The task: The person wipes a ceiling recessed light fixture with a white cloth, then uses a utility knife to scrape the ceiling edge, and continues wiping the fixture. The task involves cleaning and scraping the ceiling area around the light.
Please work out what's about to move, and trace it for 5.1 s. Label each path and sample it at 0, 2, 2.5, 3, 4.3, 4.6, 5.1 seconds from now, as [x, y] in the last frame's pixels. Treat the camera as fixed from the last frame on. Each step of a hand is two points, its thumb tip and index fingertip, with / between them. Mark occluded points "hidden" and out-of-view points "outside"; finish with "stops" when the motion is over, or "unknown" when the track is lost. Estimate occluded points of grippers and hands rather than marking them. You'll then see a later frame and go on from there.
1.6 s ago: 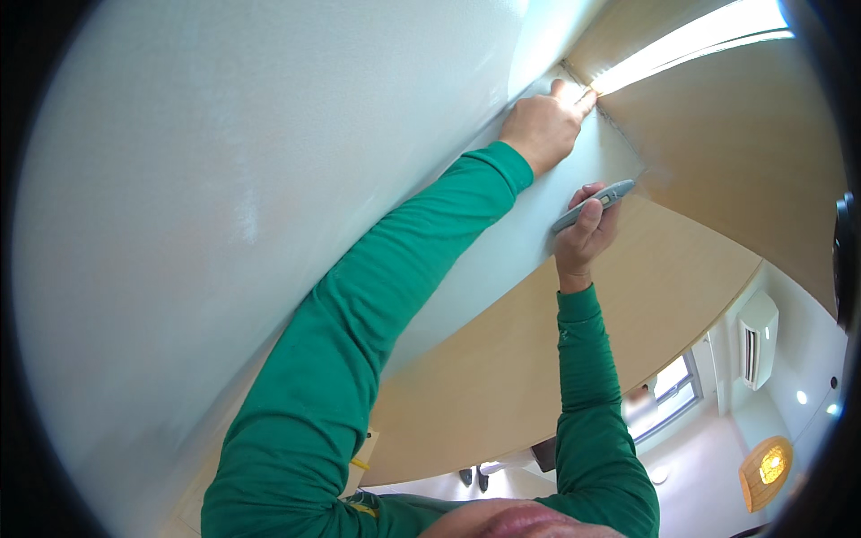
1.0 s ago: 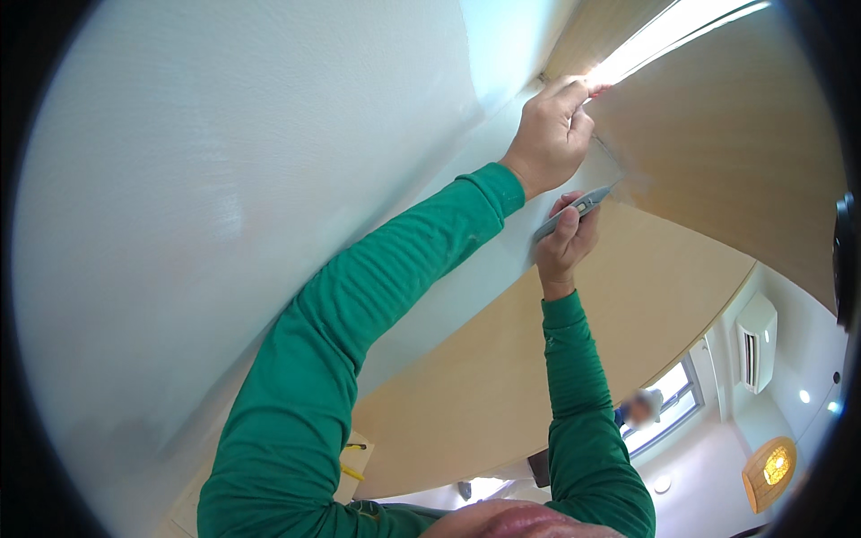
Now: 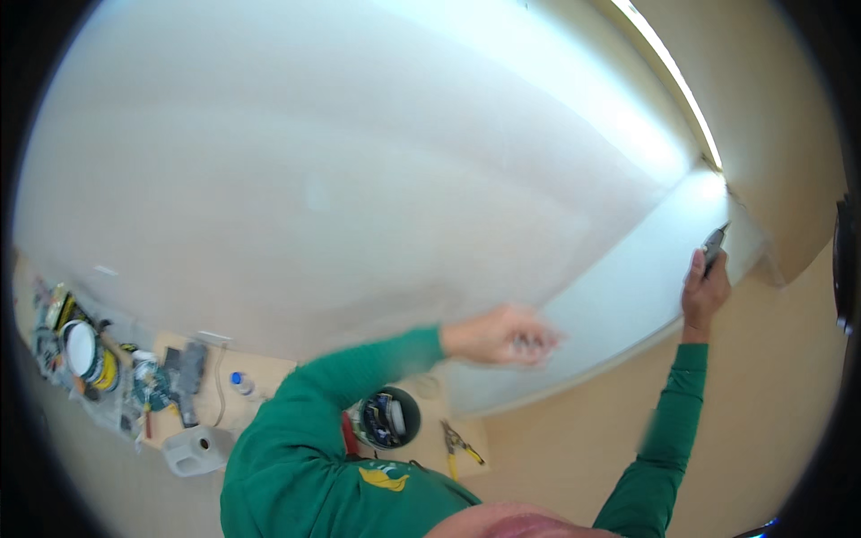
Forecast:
gray utility knife: [713, 247] [408, 401] [341, 448] hidden hidden hidden hidden
right hand: [698, 252]/[705, 253] [409, 401]/[397, 389] [341, 459]/[352, 456] [313, 463]/[312, 452] outside unknown

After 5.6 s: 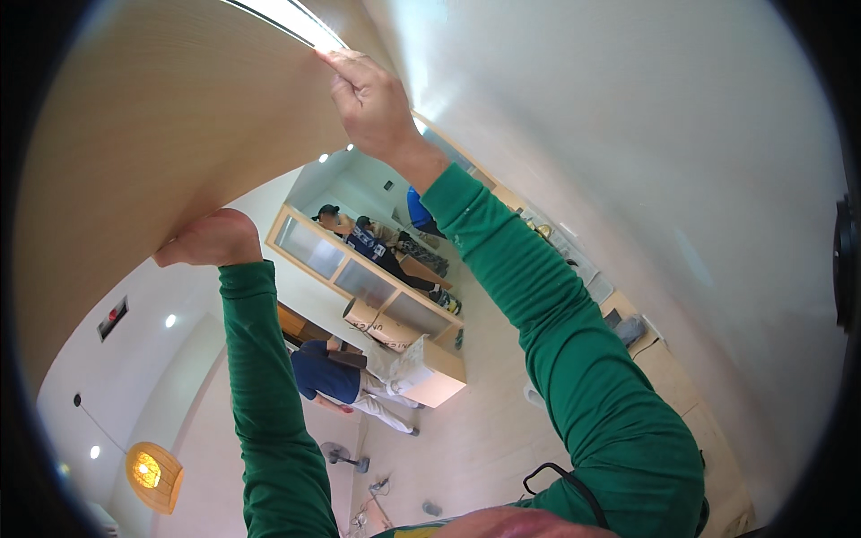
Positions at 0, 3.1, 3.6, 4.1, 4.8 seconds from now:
white cloth: hidden [479, 253] hidden hidden [329, 95]
left hand: [145, 240]/[140, 191] [273, 300]/[249, 277] unknown
right hand: [341, 76]/[325, 55] [523, 209]/[493, 209] unknown

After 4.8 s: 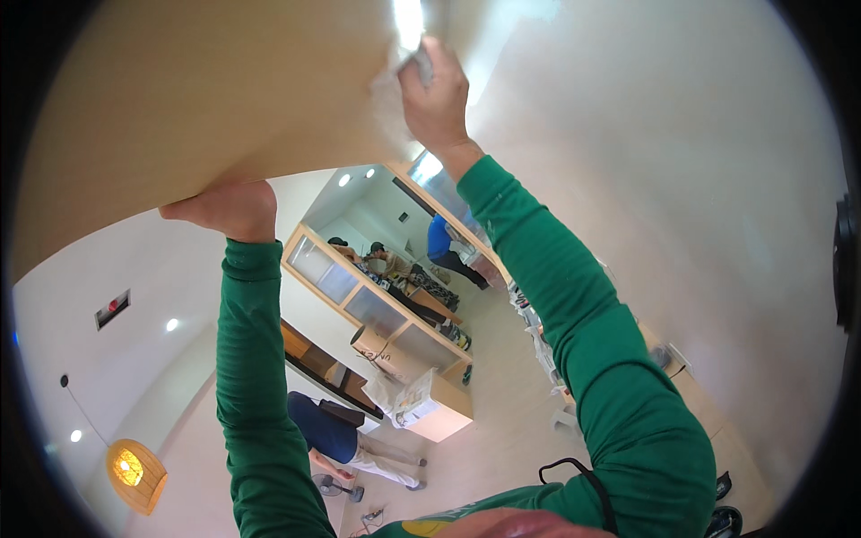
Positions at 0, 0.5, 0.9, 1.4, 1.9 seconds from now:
white cloth: [394, 97] [406, 104] [391, 100] [379, 84] [407, 91]
left hand: [153, 188]/[169, 131] [138, 193]/[150, 130] [136, 202]/[144, 142] [131, 208]/[144, 143] [137, 200]/[146, 138]
right hand: [404, 57]/[411, 38] [414, 84]/[414, 73] [401, 83]/[403, 66] [395, 71]/[399, 45] [413, 73]/[412, 52]

